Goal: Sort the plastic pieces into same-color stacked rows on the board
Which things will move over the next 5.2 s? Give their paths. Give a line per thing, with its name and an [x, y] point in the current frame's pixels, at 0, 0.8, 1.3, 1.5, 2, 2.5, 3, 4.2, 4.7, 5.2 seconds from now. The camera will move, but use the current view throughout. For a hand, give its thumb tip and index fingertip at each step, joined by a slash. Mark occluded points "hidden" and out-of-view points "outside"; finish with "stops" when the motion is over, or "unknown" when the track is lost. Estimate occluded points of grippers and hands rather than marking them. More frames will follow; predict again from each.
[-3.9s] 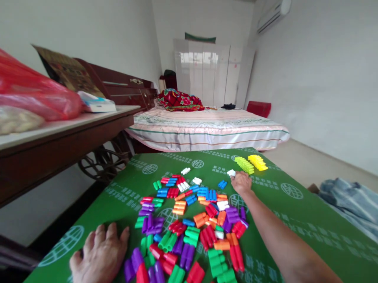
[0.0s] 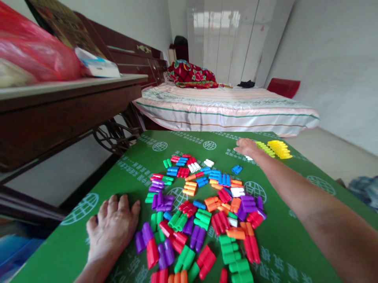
white plastic block: [237, 149] [246, 151] stops
white plastic block: [209, 163] [217, 161] [241, 165] [251, 165] [258, 171] [255, 163] stops
white plastic block: [237, 192] [237, 192] [237, 192] [237, 192] [237, 192] [237, 192] [237, 192] [237, 192] [245, 190] [255, 193]
right hand: [234, 150]/[236, 148] [221, 163]/[211, 160] [244, 168]/[233, 165] [254, 168]/[242, 164] [254, 174]/[257, 170] [254, 166]/[255, 155] [252, 162]/[258, 149] [239, 177]/[236, 173] [245, 187]/[242, 187] [250, 201]/[246, 203]

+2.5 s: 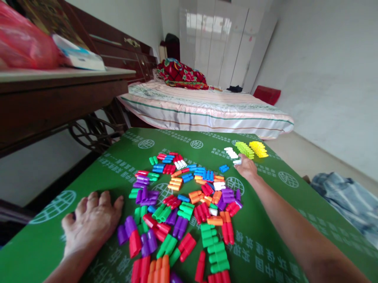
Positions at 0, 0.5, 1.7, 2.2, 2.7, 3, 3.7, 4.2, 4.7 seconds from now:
white plastic block: [219, 186] [219, 186] [219, 186] [227, 185] [235, 188] [240, 189] stops
single white plastic peg: [213, 211] [213, 211] [213, 211] [213, 211] [213, 211] [213, 211] [243, 177] [246, 183] [247, 184]
right hand: [236, 165]/[238, 155] [235, 162]/[241, 150] [222, 174]/[219, 171] [227, 183]/[224, 183] [229, 194]/[226, 197] [212, 211]/[215, 217] [246, 179]/[246, 182] [249, 185]/[247, 187] [252, 185]/[247, 186]

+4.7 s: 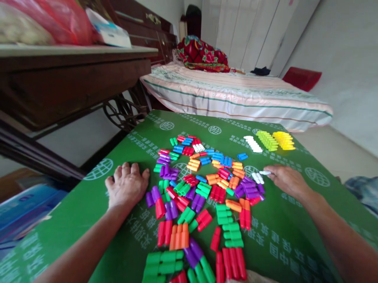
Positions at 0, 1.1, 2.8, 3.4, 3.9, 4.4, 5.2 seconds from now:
white plastic block: [258, 178] [258, 178] [258, 178] [257, 171] [256, 147] stops
single white plastic peg: [265, 173] [252, 138] [251, 143] hidden hidden hidden hidden
right hand: [270, 175]/[264, 175] [252, 139]/[250, 139] [253, 145]/[250, 143] [258, 175]/[254, 172] [250, 141]/[254, 132] [252, 134]/[258, 130] [193, 147]/[196, 147]

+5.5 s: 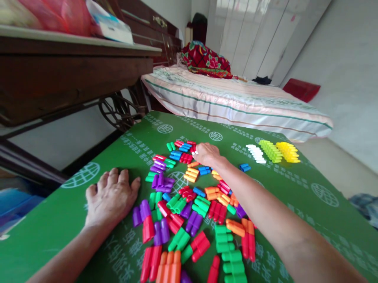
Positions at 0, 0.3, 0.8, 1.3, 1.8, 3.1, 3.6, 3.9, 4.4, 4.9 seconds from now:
white plastic block: [196, 153] [195, 154] [262, 176] [271, 186] [260, 159] stops
left hand: [137, 177]/[127, 173] [138, 177]/[128, 173] [137, 175]/[129, 173] [137, 173]/[128, 171] [137, 175]/[126, 170] [138, 174]/[127, 170] [135, 174]/[128, 173] [133, 175]/[127, 174] [129, 188]/[126, 177] [134, 239]/[141, 217]
right hand: [194, 155]/[197, 155] [197, 160]/[195, 157] [267, 182]/[254, 174] [272, 192]/[270, 189] [258, 158]/[262, 149] [262, 162]/[263, 160] [288, 249]/[279, 234] outside outside outside

